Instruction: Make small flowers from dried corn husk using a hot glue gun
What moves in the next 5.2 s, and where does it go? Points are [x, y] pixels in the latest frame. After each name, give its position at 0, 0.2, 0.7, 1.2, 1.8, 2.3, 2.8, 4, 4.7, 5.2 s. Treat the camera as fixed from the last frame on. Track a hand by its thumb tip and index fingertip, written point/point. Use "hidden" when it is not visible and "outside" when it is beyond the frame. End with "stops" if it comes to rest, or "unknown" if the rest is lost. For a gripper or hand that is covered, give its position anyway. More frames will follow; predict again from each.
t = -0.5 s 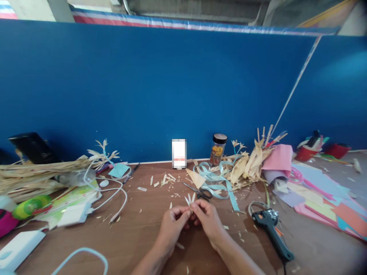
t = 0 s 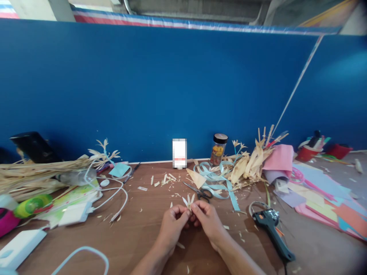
small corn husk flower: [189, 203] [188, 204] [188, 203] [189, 203] [189, 202] [186, 201] [183, 200] [186, 200] [183, 199] [186, 202]
dark hot glue gun: [272, 230] [272, 230] [272, 230] [272, 230] [272, 230] [272, 230] [272, 230] [301, 210] [212, 217] [210, 224]
left hand: [191, 210]/[190, 216] [190, 210]/[188, 216] [190, 209]/[189, 215] [190, 208]/[191, 214] [188, 207]/[190, 212] [187, 207]/[188, 210] [187, 207]/[185, 207] [188, 207]/[186, 206] [184, 205]/[185, 209] [187, 206]/[188, 212]
right hand: [192, 204]/[190, 211] [192, 204]/[190, 210] [191, 206]/[191, 211] [192, 205]/[191, 210] [193, 205]/[192, 210] [194, 206]/[192, 203] unknown

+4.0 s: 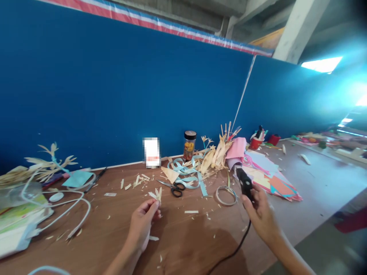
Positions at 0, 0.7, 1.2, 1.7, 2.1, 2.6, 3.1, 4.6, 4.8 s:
dark hot glue gun: [245, 184] [181, 206] [180, 212] [180, 212] [179, 212] [179, 213] [179, 213] [228, 200] [227, 201]
right hand: [243, 197]/[246, 186] [186, 210]/[179, 217] [184, 215]/[176, 222] [183, 216]/[176, 224] [181, 218]/[175, 225] [181, 218]/[175, 225] [181, 218]/[175, 227] [229, 209]/[232, 202] [222, 206]/[224, 196]

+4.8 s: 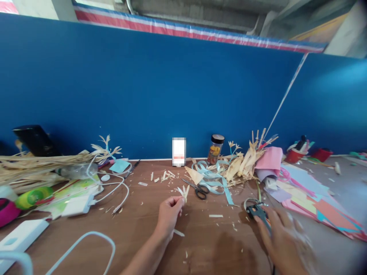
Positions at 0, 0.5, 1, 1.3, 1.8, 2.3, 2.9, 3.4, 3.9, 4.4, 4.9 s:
pointed corn husk petal: hidden hidden hidden hidden hidden hidden hidden hidden [179, 195] [169, 201] [169, 201]
right hand: [253, 219]/[256, 209] [187, 197]/[184, 196] [188, 200]/[184, 197] [187, 200]/[184, 198] [188, 198]/[185, 197] [189, 199]/[186, 198] [189, 199]/[186, 198] [189, 199]/[186, 200] [188, 198]/[185, 197] [188, 199]/[187, 200] [190, 197]/[188, 198]

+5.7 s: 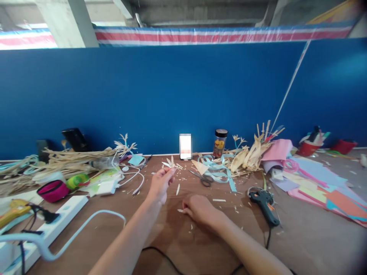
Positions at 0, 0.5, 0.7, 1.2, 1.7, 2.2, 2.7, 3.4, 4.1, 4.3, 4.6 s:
small corn husk flower: [170, 164] [177, 185] [181, 189] [181, 198] [181, 199] [181, 200] [183, 199] [191, 187] stops
flat corn husk strip: [182, 211] [192, 202] stops
left hand: [176, 170]/[174, 172] [181, 191]/[179, 195] [184, 195]/[184, 199] [182, 205]/[184, 206] [181, 205]/[183, 207] [181, 205]/[183, 208] [183, 204]/[183, 210] [192, 191]/[193, 195] [193, 194]/[191, 199] stops
right hand: [185, 211]/[186, 210] [198, 197]/[194, 196] [209, 198]/[199, 192] [223, 239]/[216, 235] [223, 241]/[218, 238] [222, 239]/[218, 237] [202, 226]/[196, 221] [193, 186]/[191, 189] [193, 188]/[192, 192] stops

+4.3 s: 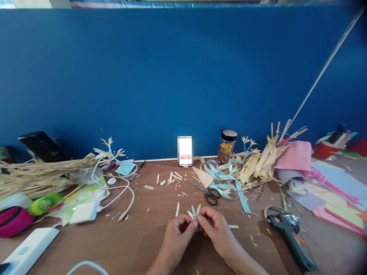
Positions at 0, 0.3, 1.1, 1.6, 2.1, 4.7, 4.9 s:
small corn husk flower: [194, 214] [194, 216] [195, 216] [198, 212] [196, 213] [165, 201] [170, 201]
pointed corn husk petal: [177, 209] [177, 209] [177, 209] [177, 209] [177, 209] [180, 212] [182, 216]
left hand: [197, 221]/[196, 229] [196, 224]/[193, 233] [198, 225]/[198, 233] [198, 224]/[199, 226] [196, 222]/[198, 227] [172, 207]/[173, 207] [176, 209]/[176, 210]
right hand: [198, 216]/[197, 222] [197, 219]/[197, 227] [197, 219]/[198, 227] [199, 215]/[199, 222] [199, 215]/[198, 221] [185, 210]/[184, 210] [193, 218]/[188, 219]

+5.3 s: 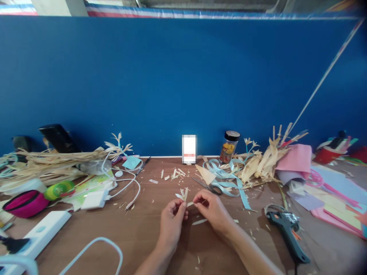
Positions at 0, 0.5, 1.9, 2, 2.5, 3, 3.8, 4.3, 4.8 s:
left hand: [186, 203]/[186, 204] [188, 204]/[188, 206] [190, 205]/[191, 208] [190, 205]/[191, 208] [190, 205]/[192, 209] [192, 206]/[194, 208] [190, 206]/[193, 210] [190, 206]/[191, 207] [191, 207]/[193, 206]
right hand: [198, 203]/[195, 202] [191, 205]/[192, 207] [193, 206]/[193, 207] stops

